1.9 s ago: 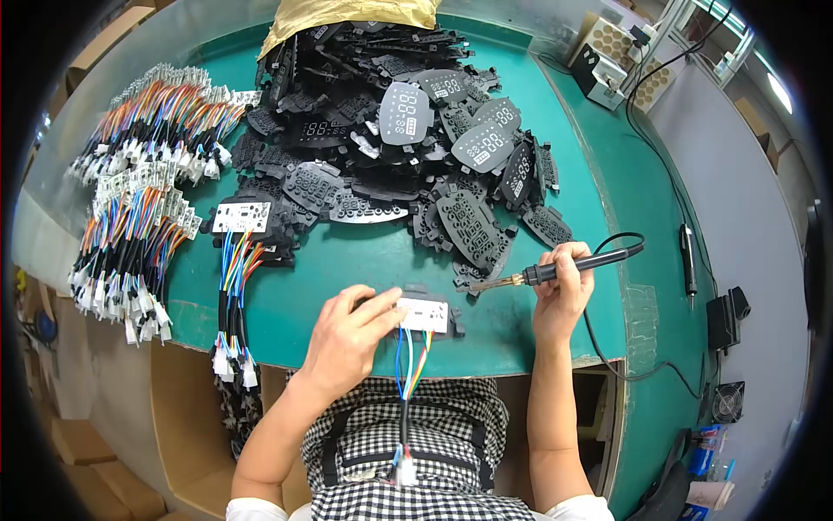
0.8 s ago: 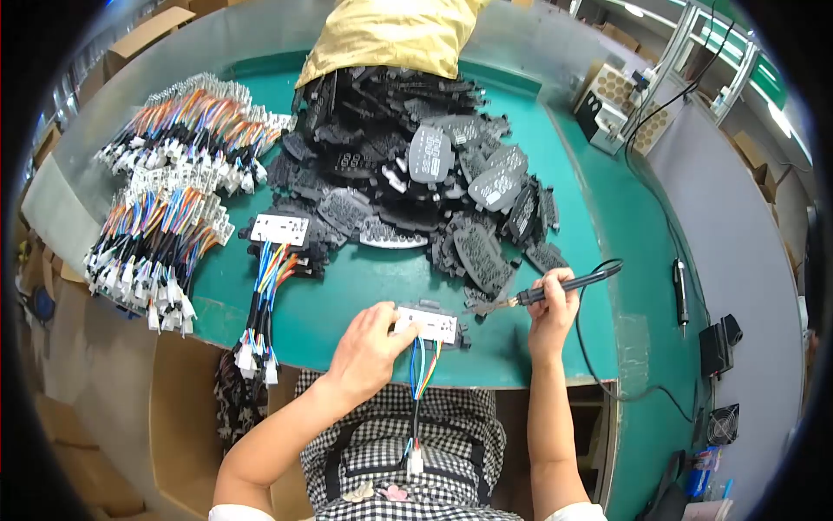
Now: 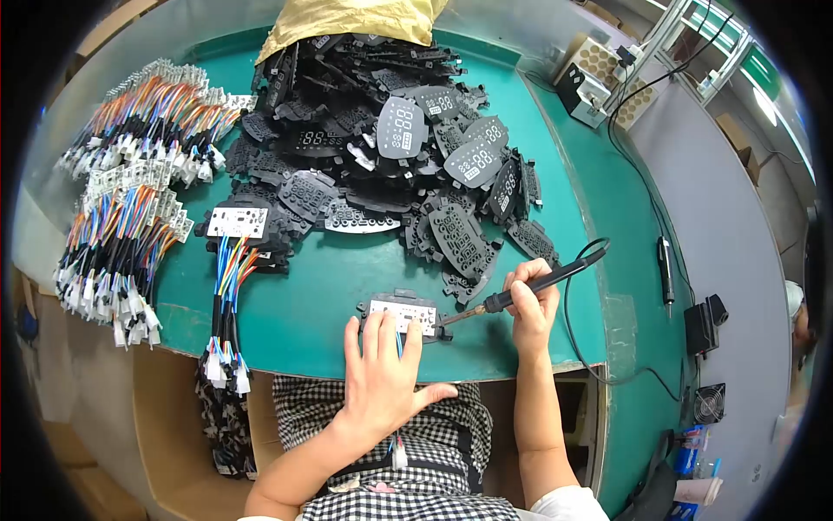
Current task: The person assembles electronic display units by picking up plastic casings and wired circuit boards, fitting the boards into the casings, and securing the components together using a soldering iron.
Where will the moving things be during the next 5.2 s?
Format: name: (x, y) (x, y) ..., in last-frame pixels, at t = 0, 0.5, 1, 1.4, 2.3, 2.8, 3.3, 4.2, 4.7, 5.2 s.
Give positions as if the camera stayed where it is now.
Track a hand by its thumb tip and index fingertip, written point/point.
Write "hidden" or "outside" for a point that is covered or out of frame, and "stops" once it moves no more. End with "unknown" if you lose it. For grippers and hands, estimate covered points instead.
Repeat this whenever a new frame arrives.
black soldering iron: (523, 290) (512, 292) (509, 290) (511, 290) (522, 291) (504, 270) (502, 273) (505, 277) (469, 273) (463, 275)
left hand: (448, 385)/(413, 327) (403, 355)/(410, 328) (405, 352)/(410, 327) (410, 357)/(407, 326) (402, 356)/(410, 327) (409, 358)/(408, 326) (401, 357)/(408, 327) (406, 357)/(407, 329) (400, 360)/(407, 329) (400, 354)/(406, 330)
right hand: (515, 284)/(518, 282) (506, 284)/(513, 283) (505, 283)/(511, 282) (503, 283)/(510, 285) (517, 283)/(523, 282) (493, 265)/(500, 264) (493, 266)/(498, 266) (495, 271)/(502, 272) (457, 267)/(465, 266) (449, 271)/(456, 267)

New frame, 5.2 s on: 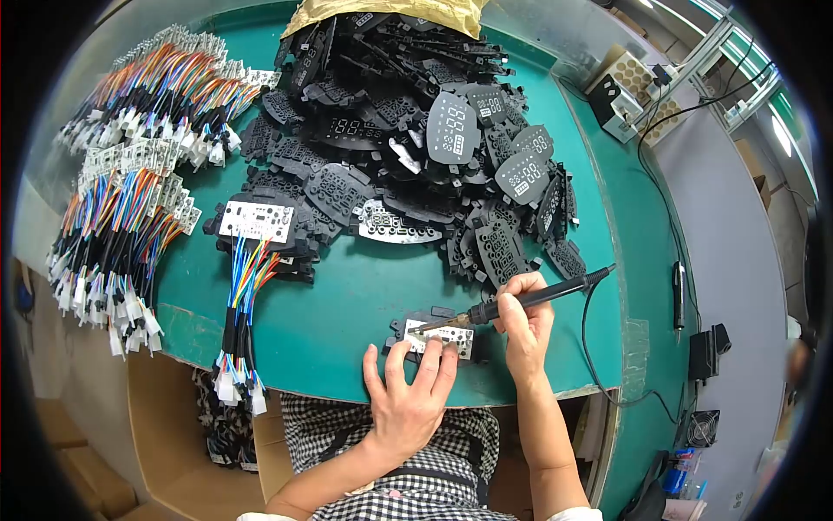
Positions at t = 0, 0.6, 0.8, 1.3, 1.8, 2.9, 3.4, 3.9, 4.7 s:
left hand: (435, 378)/(445, 355) (432, 385)/(448, 354) (432, 386)/(449, 353) (431, 386)/(448, 354) (431, 386)/(449, 353) (406, 356)/(415, 340) (400, 348)/(407, 338) (402, 348)/(406, 337) unknown
right hand: (499, 298)/(506, 294) (497, 299)/(506, 296) (496, 298)/(505, 295) (497, 301)/(504, 296) (498, 300)/(506, 297) (519, 305)/(524, 303) (501, 311)/(509, 308) stops

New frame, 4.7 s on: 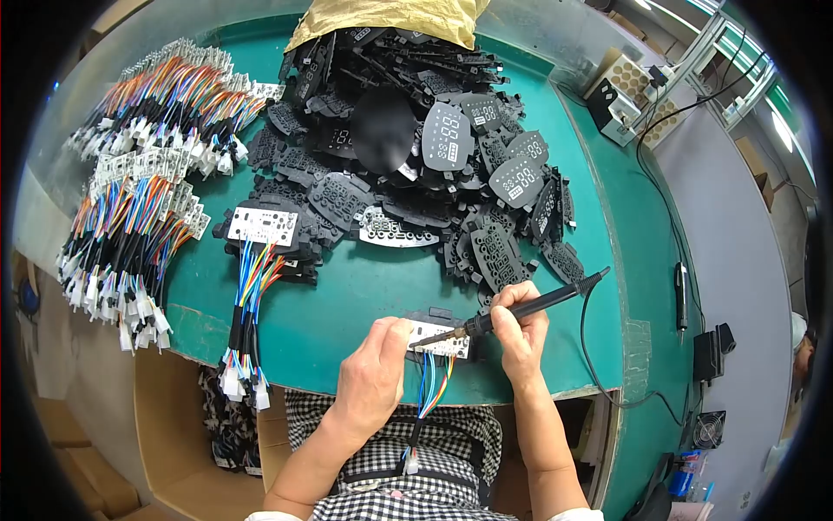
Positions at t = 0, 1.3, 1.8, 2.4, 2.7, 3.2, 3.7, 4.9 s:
black soldering iron: (510, 313) (603, 311) (609, 312) (580, 316) (536, 321) (527, 318) (526, 318) (576, 308)
black plastic display casing: (500, 257) (500, 257) (495, 259) (428, 347) (432, 346) (433, 347) (433, 347) (434, 340)
right hand: (494, 311)/(505, 309) (620, 299)/(613, 305) (625, 302)/(618, 307) (591, 302)/(590, 306) (522, 316)/(531, 313) (510, 314)/(521, 311) (511, 316)/(520, 312) (586, 290)/(580, 300)

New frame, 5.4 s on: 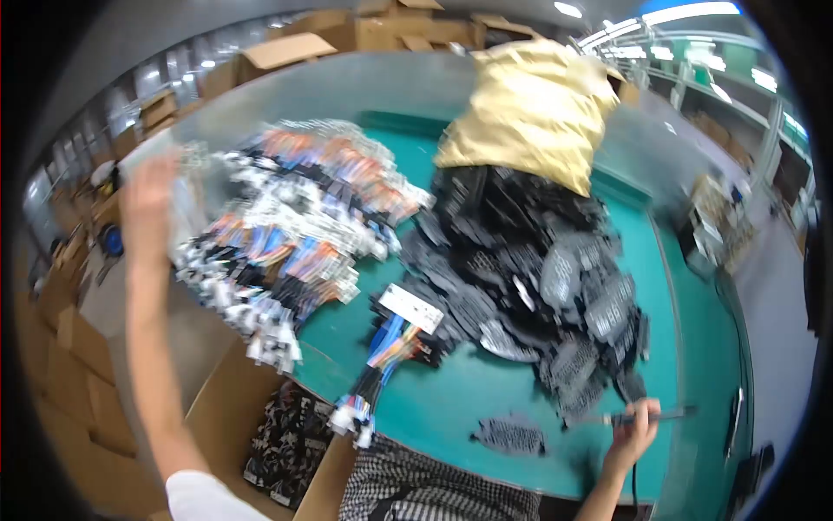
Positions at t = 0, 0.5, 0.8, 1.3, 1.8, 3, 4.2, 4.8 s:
black soldering iron: (633, 417) (628, 417) (626, 419) (623, 423) (621, 421) (601, 430) stops
white circuit board with colored wires: (193, 159) (520, 426) (522, 433) (519, 430) (517, 431) stops
left hand: (165, 189)/(176, 152) (486, 440)/(501, 423) (494, 444)/(510, 431) (484, 434)/(507, 425) (488, 443)/(510, 429) (499, 463)/(516, 436) stops
right hand: (641, 407)/(641, 409) (637, 406)/(635, 409) (635, 408)/(634, 410) (633, 411)/(631, 414) (626, 411)/(627, 413) (600, 423)/(605, 425) stops

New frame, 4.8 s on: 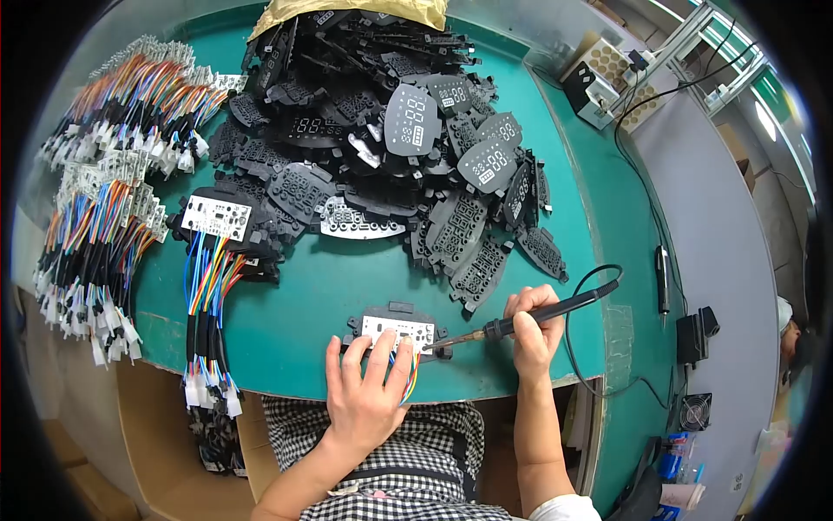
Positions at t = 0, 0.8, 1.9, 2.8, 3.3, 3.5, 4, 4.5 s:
black soldering iron: (525, 320) (513, 294) (514, 297) (471, 296) stops
right hand: (518, 315)/(526, 311) (503, 286)/(506, 286) (503, 292)/(507, 291) (454, 291)/(460, 288) unknown

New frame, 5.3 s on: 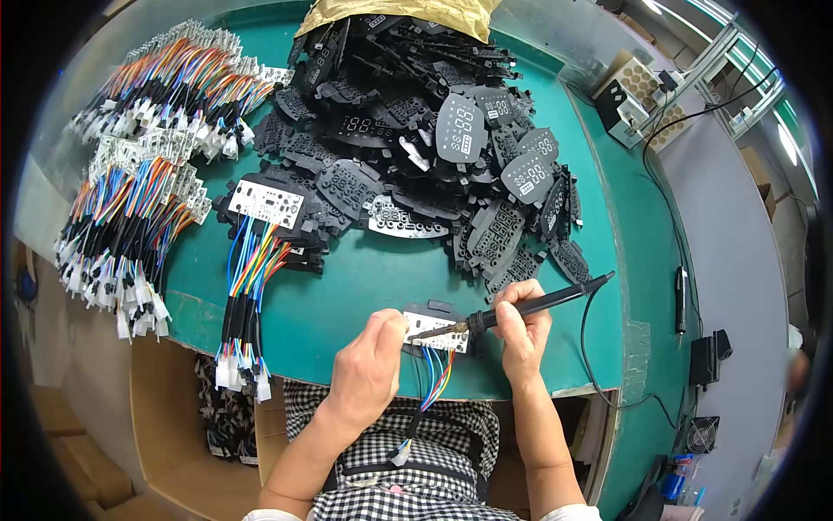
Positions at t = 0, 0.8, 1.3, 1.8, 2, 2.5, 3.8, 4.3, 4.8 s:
black soldering iron: (512, 310) (510, 310) (511, 310) (513, 311) (554, 308) (613, 309) (547, 321) stops
black plastic display casing: (436, 328) (436, 329) (436, 329) (435, 328) (438, 329) (263, 197) (268, 183) stops
white circuit board with colored wires: (435, 332) (435, 333) (434, 333) (434, 333) (436, 334) (261, 201) (266, 187) stops
black plastic display casing: (515, 270) (515, 270) (515, 270) (515, 270) (515, 270) (515, 270) (448, 341) stops
left hand: (392, 341)/(401, 329) (393, 341)/(401, 327) (390, 343)/(403, 325) (392, 343)/(402, 327) (394, 342)/(400, 329) (209, 208)/(205, 184) (427, 365)/(428, 318) stops
right hand: (497, 305)/(505, 303) (496, 304)/(504, 302) (497, 305)/(505, 304) (496, 308)/(505, 305) (571, 296)/(570, 297) (635, 303)/(625, 307) (536, 314)/(543, 314) (525, 316)/(533, 315) (523, 317)/(533, 316)

